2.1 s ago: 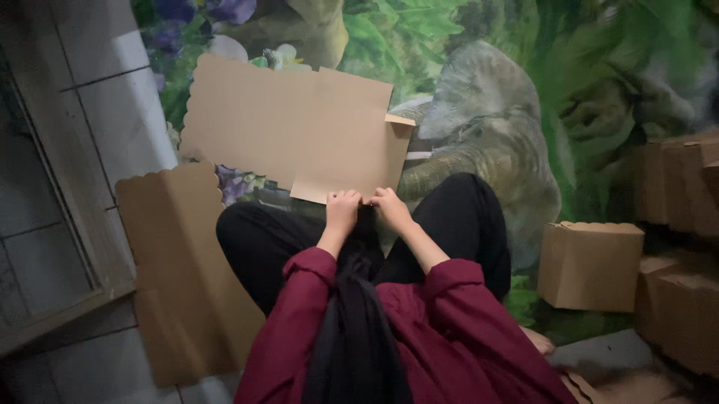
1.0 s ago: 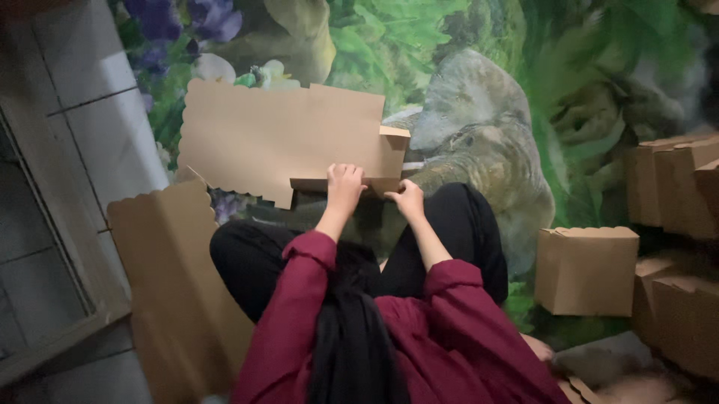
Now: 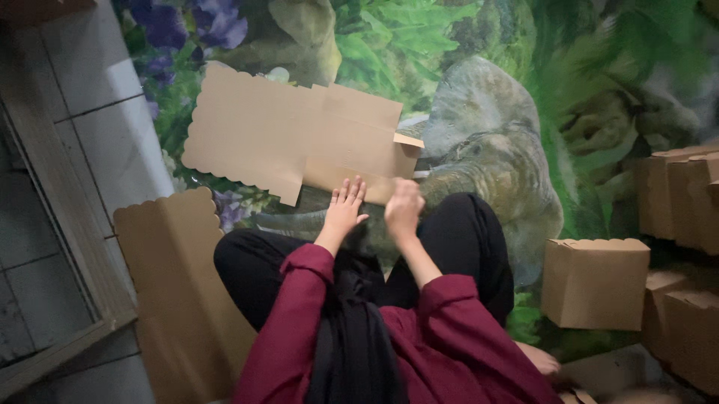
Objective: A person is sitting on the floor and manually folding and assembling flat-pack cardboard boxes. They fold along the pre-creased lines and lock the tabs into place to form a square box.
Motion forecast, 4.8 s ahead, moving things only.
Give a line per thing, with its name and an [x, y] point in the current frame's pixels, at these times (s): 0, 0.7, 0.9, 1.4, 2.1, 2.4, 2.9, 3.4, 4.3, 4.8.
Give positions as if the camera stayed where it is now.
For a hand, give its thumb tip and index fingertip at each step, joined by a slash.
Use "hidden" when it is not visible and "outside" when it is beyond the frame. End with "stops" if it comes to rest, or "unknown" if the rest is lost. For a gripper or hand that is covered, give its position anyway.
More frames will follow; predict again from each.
flat brown cardboard box blank with scalloped edges: [297, 136] [295, 137] [295, 140] [297, 140] [293, 154] [328, 135] [338, 133] [338, 126] [331, 114] [332, 111]
left hand: [367, 217]/[365, 184] [367, 217]/[363, 183] [357, 217]/[348, 183] [342, 204]/[327, 178] [356, 224]/[343, 222] [337, 224]/[331, 217] [318, 217]/[302, 198] [330, 232]/[330, 218] [321, 195]/[325, 183] [364, 230]/[359, 199]
right hand: [391, 202]/[397, 183] [386, 222]/[379, 201] [393, 225]/[387, 205] [398, 228]/[388, 206] [365, 247]/[367, 248] [356, 264]/[352, 245] [377, 213]/[362, 206] [383, 216]/[368, 212] [383, 187]/[391, 170] [376, 188]/[375, 158]

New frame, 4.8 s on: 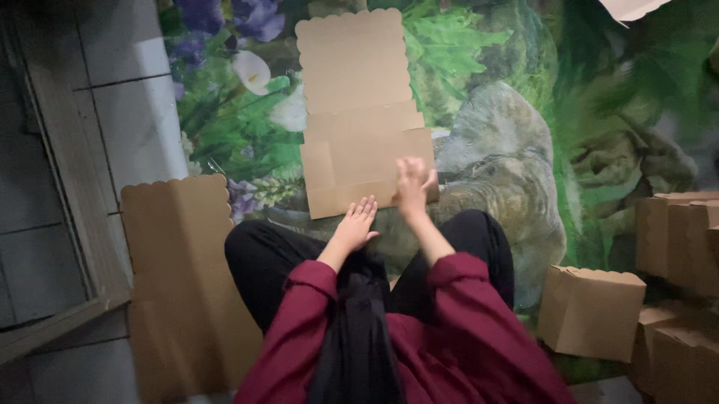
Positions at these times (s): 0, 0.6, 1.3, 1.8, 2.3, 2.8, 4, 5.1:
flat brown cardboard box blank with scalloped edges: [363, 116] [362, 113] [365, 124] [333, 156] [374, 155] stops
left hand: [377, 235]/[376, 204] [372, 225]/[358, 196] [336, 218]/[335, 212] [365, 268]/[362, 251] [273, 244]/[274, 236] [280, 237]/[278, 230] [290, 235]/[286, 229] [355, 194]/[349, 180]
right hand: [395, 196]/[400, 166] [418, 205]/[413, 185] [399, 231]/[403, 224] [398, 216]/[415, 192] [486, 173]/[500, 158] [362, 204]/[355, 184] [374, 201]/[372, 196] [371, 195]/[387, 182]

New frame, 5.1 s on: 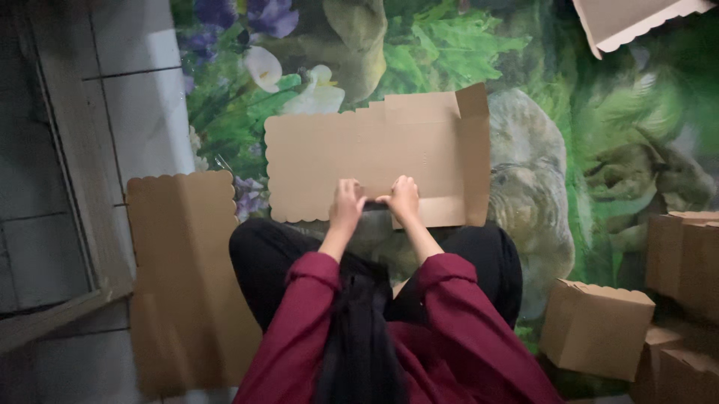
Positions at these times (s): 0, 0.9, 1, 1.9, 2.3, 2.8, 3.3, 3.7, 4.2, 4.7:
flat brown cardboard box blank with scalloped edges: [380, 160] [383, 162] [380, 171] [425, 162] [424, 166] [423, 166] [424, 164] [422, 159] [421, 160] [419, 166]
left hand: [363, 198]/[357, 184] [360, 223]/[377, 199] [355, 222]/[370, 198] [358, 236]/[354, 217] [361, 223]/[363, 222] [358, 224]/[361, 221] [363, 217]/[352, 213] [362, 214]/[354, 211] [361, 214]/[353, 211] [343, 220]/[336, 221]
right hand: [379, 200]/[395, 188] [387, 202]/[400, 188] [385, 205]/[396, 180] [435, 210]/[434, 209] [429, 222]/[431, 214] [399, 215]/[400, 211] [395, 212]/[409, 201] [380, 233]/[372, 212] [400, 230]/[394, 208] [397, 233]/[395, 213]

